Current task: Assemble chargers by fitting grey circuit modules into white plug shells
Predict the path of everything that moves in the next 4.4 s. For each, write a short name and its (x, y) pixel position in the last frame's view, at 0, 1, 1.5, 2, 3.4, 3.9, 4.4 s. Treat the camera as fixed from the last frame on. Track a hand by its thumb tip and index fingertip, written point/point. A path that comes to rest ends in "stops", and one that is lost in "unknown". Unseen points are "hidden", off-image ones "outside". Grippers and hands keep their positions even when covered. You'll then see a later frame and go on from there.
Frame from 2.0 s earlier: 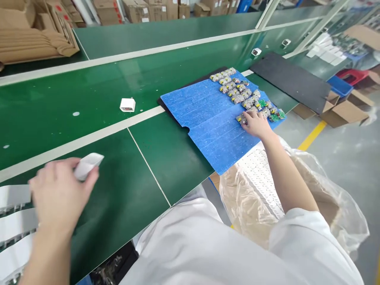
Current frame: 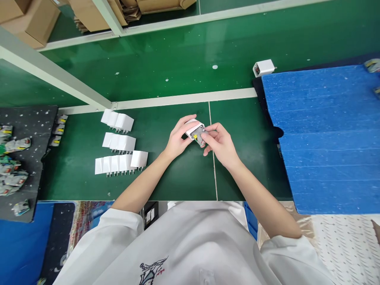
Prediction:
white plug shell: (194, 129) (195, 135) (200, 137) (198, 132) (190, 93) (230, 75) (230, 75)
white plug shell: (125, 122) (125, 122) (125, 122) (125, 122) (125, 122) (138, 117) (152, 113)
grey circuit module: (199, 136) (203, 140) (198, 138) (201, 135) (193, 95) hidden hidden
left hand: (198, 134)/(200, 125) (202, 137)/(195, 124) (205, 149)/(206, 125) (198, 137)/(205, 124) (159, 125)/(154, 115) unknown
right hand: (199, 133)/(205, 133) (196, 142)/(205, 141) (199, 140)/(200, 125) (203, 138)/(203, 124) (193, 99)/(199, 90) (279, 101)/(266, 106) (374, 173)/outside

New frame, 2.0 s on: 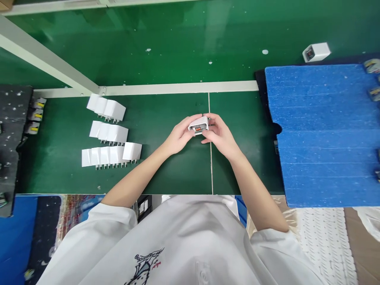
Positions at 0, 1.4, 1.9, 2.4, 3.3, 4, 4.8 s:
white plug shell: (198, 124) (199, 82) (350, 46) stops
white plug shell: (115, 110) (115, 110) (130, 106) (146, 101) (191, 121) (194, 128) (195, 130)
grey circuit module: (199, 128) (191, 83) hidden hidden (308, 52) stops
grey circuit module: hidden hidden outside outside (217, 119) (209, 130) (207, 132)
left hand: (196, 129)/(204, 117) (154, 115)/(148, 103) unknown
right hand: (201, 131)/(201, 117) (191, 89)/(198, 78) (280, 96)/(267, 100) (357, 170)/(364, 161) (207, 119)/(213, 121) (195, 125)/(204, 134) (194, 134)/(205, 139)

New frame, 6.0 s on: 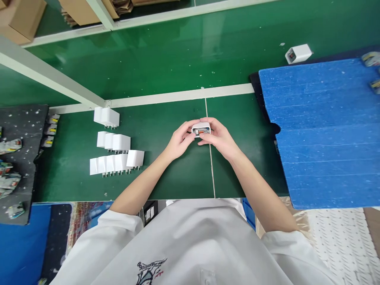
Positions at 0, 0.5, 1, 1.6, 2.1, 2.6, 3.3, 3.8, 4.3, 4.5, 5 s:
white plug shell: (201, 129) (195, 131) (189, 133) (190, 80) (255, 58) stops
white plug shell: (110, 117) (110, 117) (110, 117) (110, 117) hidden hidden (184, 128) (188, 128) (189, 131) stops
grey circuit module: (201, 131) (197, 132) (197, 136) (195, 82) hidden hidden (260, 61) stops
grey circuit module: hidden hidden hidden hidden outside outside (194, 131) (197, 131) (197, 135) stops
left hand: (196, 133)/(200, 122) (195, 134)/(196, 125) (199, 135)/(195, 128) (146, 119)/(148, 114) unknown
right hand: (197, 134)/(199, 122) (201, 136)/(195, 126) (199, 138)/(196, 128) (194, 85)/(198, 78) (275, 103)/(275, 91) (374, 149)/outside (191, 135)/(191, 124) (193, 135)/(193, 125) (194, 139)/(190, 127) (193, 139)/(192, 124) (191, 142)/(194, 129)

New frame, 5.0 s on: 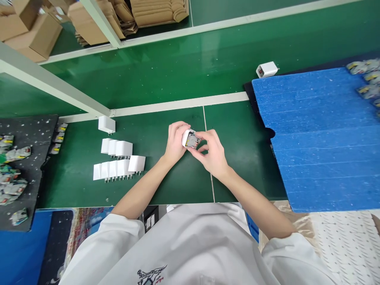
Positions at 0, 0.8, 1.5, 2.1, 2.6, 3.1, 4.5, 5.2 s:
white plug shell: (188, 138) (186, 137) (190, 137) (191, 136) (193, 137) (193, 137) (191, 138) (175, 143)
left hand: (192, 135)/(190, 126) (191, 135)/(189, 126) (199, 140)/(195, 126) (199, 139)/(196, 127) (201, 140)/(198, 129) (201, 141)/(199, 129) (196, 140)/(201, 131) (198, 139)/(202, 133)
right hand: (189, 147)/(192, 135) (192, 148)/(196, 132) (193, 141)/(202, 119) (193, 138)/(203, 121) (195, 136)/(204, 120) (190, 140)/(197, 123) (198, 142)/(200, 133) (196, 143)/(202, 136)

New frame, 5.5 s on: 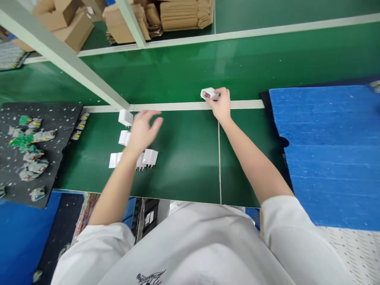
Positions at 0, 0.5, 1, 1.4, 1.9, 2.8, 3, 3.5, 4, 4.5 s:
white plug shell: (208, 94) (279, 83) stops
white plug shell: (125, 118) (160, 117) (208, 116) (205, 138) (204, 138) (207, 142) (208, 142) (216, 143) (214, 140) (204, 136)
grey circuit module: (207, 95) hidden hidden hidden (274, 84) stops
grey circuit module: hidden outside outside (308, 135) (214, 141) (217, 144) (216, 143) (216, 145) (214, 144) (204, 139)
right hand: (206, 101)/(210, 93) (306, 116)/(307, 108) outside (289, 133)/(297, 127) (211, 141)/(215, 139) (209, 150)/(215, 146) (207, 148)/(211, 141) (213, 146)/(213, 139) (211, 147)/(209, 135) (204, 141)/(202, 130)

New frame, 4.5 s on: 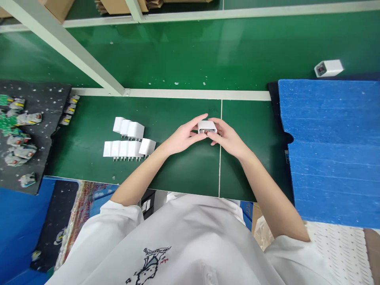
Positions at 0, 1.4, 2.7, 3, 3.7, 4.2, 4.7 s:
white plug shell: (207, 127) (323, 66) stops
white plug shell: (137, 130) (191, 104) (202, 126) (202, 128) (202, 130) (202, 130) (207, 131)
grey circuit module: (207, 131) hidden (289, 71) stops
grey circuit module: hidden outside (213, 129) (212, 131) (208, 137) (207, 135) (209, 132)
left hand: (208, 137)/(211, 117) (197, 117)/(204, 103) (208, 129)/(207, 118) (207, 128)/(207, 119) (204, 127)/(206, 118) (205, 127)/(206, 119) (215, 135)/(215, 122)
right hand: (205, 133)/(204, 121) outside (207, 133)/(212, 126) (204, 136)/(210, 126) (197, 139)/(205, 136) (198, 139)/(205, 134) (205, 136)/(214, 119)

